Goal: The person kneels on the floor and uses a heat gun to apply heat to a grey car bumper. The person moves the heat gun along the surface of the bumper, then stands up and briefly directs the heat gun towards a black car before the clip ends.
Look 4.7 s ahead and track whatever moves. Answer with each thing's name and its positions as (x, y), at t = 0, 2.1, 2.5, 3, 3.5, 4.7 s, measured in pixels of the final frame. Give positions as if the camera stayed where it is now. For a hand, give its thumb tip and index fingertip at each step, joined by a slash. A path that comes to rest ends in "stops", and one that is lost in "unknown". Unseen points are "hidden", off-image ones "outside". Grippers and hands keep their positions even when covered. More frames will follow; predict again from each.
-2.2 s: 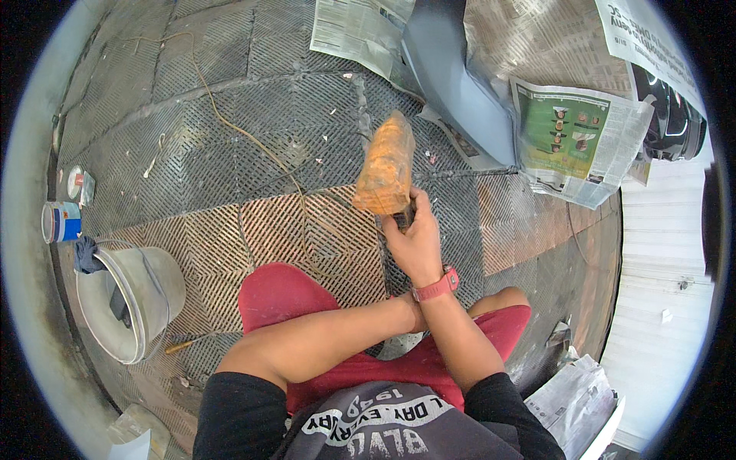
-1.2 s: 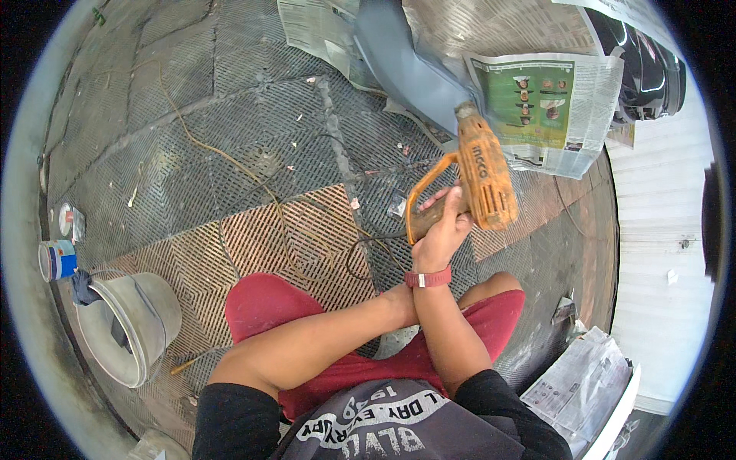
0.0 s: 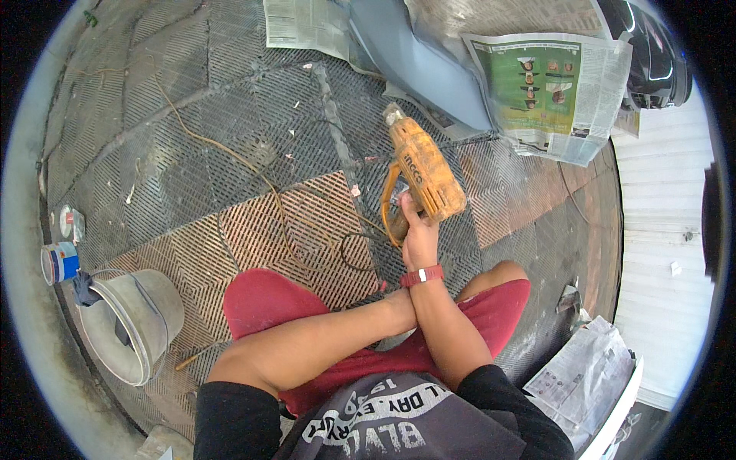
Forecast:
orange heat gun: (424, 167) (382, 161) (436, 169) (363, 146) (330, 93) (388, 119)
left hand: (425, 314)/(428, 312) (414, 306)/(414, 300) (414, 300)/(414, 298) (414, 297)/(418, 288) (412, 254)/(420, 246) (439, 298)/(453, 289)
right hand: (405, 199)/(418, 187) (375, 196)/(394, 176) (410, 193)/(434, 178) (363, 184)/(376, 158) (333, 133)/(348, 104) (378, 173)/(398, 139)

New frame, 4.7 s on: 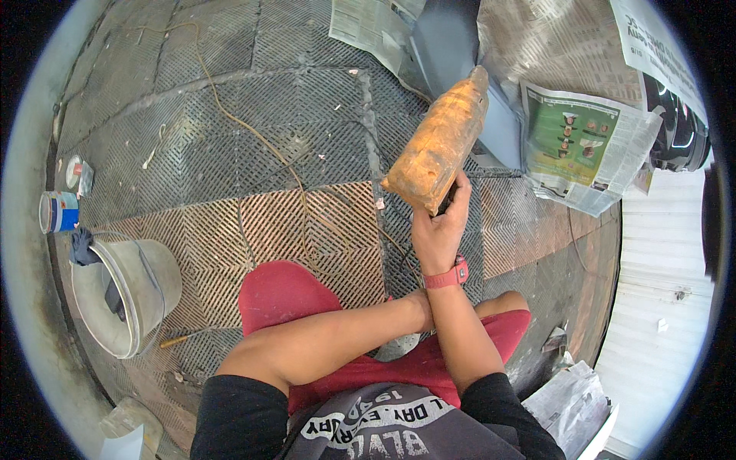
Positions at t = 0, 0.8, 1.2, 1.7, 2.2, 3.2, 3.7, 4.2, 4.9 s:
orange heat gun: (439, 144) (502, 196) (496, 180) (520, 227) (486, 220) (454, 190) (504, 230) (465, 210) (398, 147)
left hand: (446, 319)/(459, 313) (445, 333)/(455, 326) (447, 331)/(456, 324) (438, 326)/(440, 324) (426, 330)/(428, 328) (431, 318)/(439, 313) (424, 321)/(423, 314) (414, 319)/(417, 315) (435, 292)/(436, 288)
right hand: (419, 192)/(446, 164) (462, 209)/(465, 208) (472, 207)/(467, 199) (499, 228)/(493, 225) (481, 231)/(467, 227) (433, 206)/(437, 204) (480, 224)/(477, 227) (440, 216)/(448, 215) (384, 184)/(391, 167)

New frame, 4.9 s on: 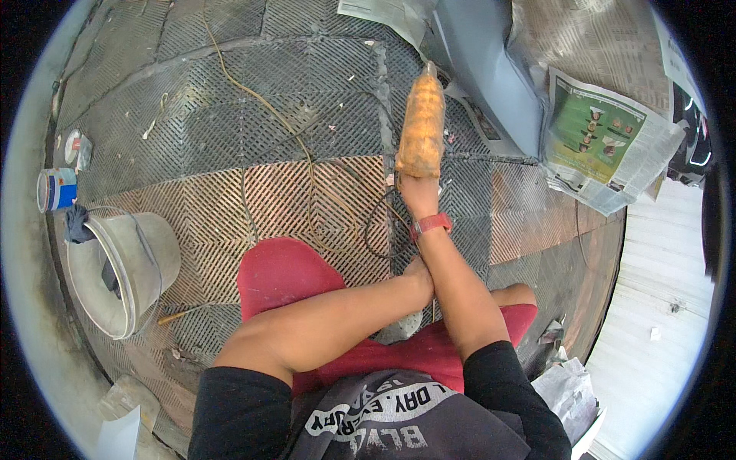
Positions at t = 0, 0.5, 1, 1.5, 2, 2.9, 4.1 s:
orange heat gun: (422, 125) (441, 171) (461, 198) (540, 231) (541, 228) (524, 203) (468, 93)
left hand: (445, 279)/(446, 274) (419, 251)/(404, 234) (439, 263)/(425, 223) (437, 240)/(433, 219) (464, 238)/(461, 222) (521, 238)/(508, 211) (467, 135)/(459, 127)
right hand: (404, 162)/(413, 145) (450, 210)/(464, 185) (463, 244)/(480, 216) (523, 234)/(523, 231) (530, 232)/(526, 227) (499, 249)/(523, 213) (528, 227)/(531, 221)

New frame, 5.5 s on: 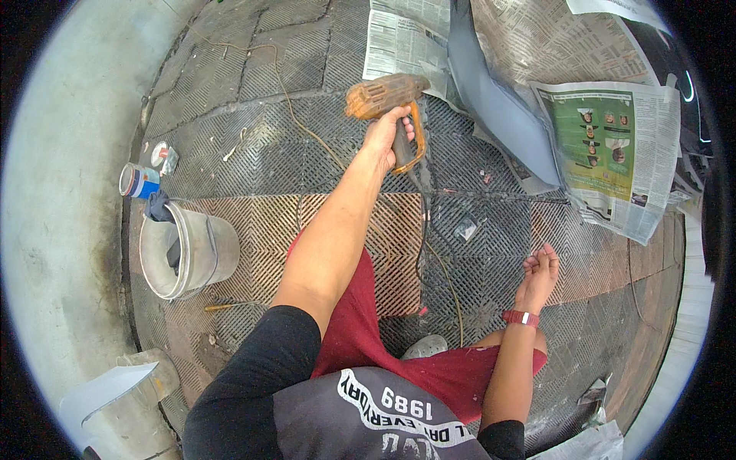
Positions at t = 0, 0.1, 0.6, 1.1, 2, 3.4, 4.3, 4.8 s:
orange heat gun: (385, 95) (385, 86) (387, 93) (427, 152) (483, 222) (443, 188) (425, 159) (380, 83)
left hand: (408, 107)/(406, 110) (409, 99)/(408, 103) (412, 113)/(408, 117) (424, 184)/(418, 153) (452, 229)/(472, 206) (420, 201)/(430, 177) (406, 191)/(410, 167) (387, 120)/(388, 109)

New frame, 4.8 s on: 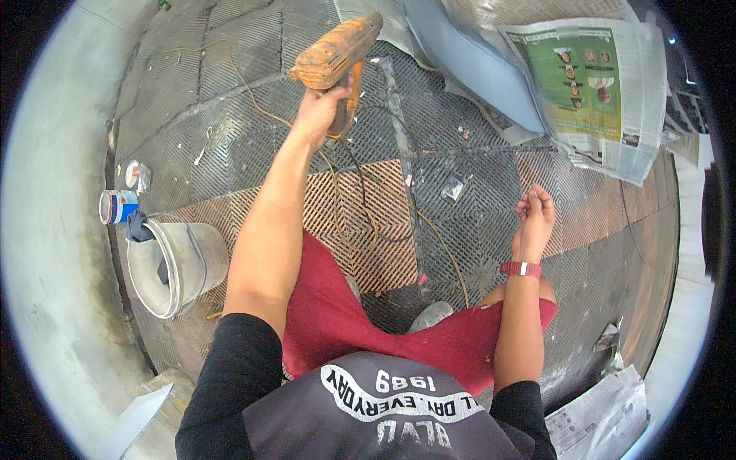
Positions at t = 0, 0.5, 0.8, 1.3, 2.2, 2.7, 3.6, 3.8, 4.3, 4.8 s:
orange heat gun: (336, 52) (334, 43) (337, 49) (345, 60) (404, 75) (480, 123) (475, 178) (461, 166) (459, 159) (500, 185)
left hand: (349, 89)/(349, 77) (345, 82)/(345, 69) (346, 84)/(348, 72) (351, 91)/(348, 85) (403, 112)/(402, 100) (467, 154)/(470, 130) (454, 200)/(463, 168) (437, 190)/(447, 155) (442, 184)/(446, 152) (467, 198)/(480, 176)
right hand: (533, 192)/(534, 186) (537, 196)/(537, 190) (537, 197)/(538, 190) (539, 198)/(540, 192) (540, 198)/(541, 193) (544, 203)/(545, 198) (551, 212)/(551, 207) (549, 207)/(550, 201) (546, 203)/(547, 198) (555, 219)/(555, 213)

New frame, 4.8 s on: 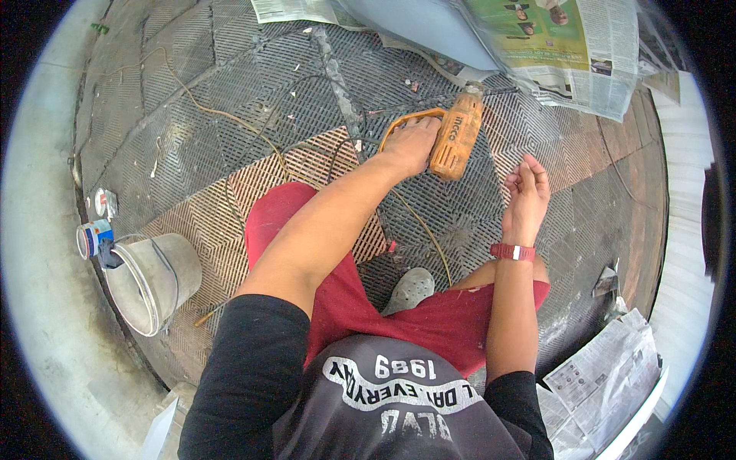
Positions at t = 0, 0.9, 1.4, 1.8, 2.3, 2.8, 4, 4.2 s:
orange heat gun: (458, 135) (344, 85) (275, 38) (250, 38) (265, 36) (235, 17) (264, 30) (291, 41)
left hand: (422, 153)/(433, 128) (330, 117)/(323, 91) (292, 66)/(283, 54) (266, 63)/(257, 50) (271, 68)/(265, 50) (260, 38)/(259, 32) (278, 56)/(278, 49) (287, 74)/(290, 63)
right hand: (525, 164)/(525, 156) (503, 144)/(504, 138) (496, 140)/(496, 135) (494, 139)/(496, 134) (493, 137)/(493, 131) (499, 141)/(498, 135) stops

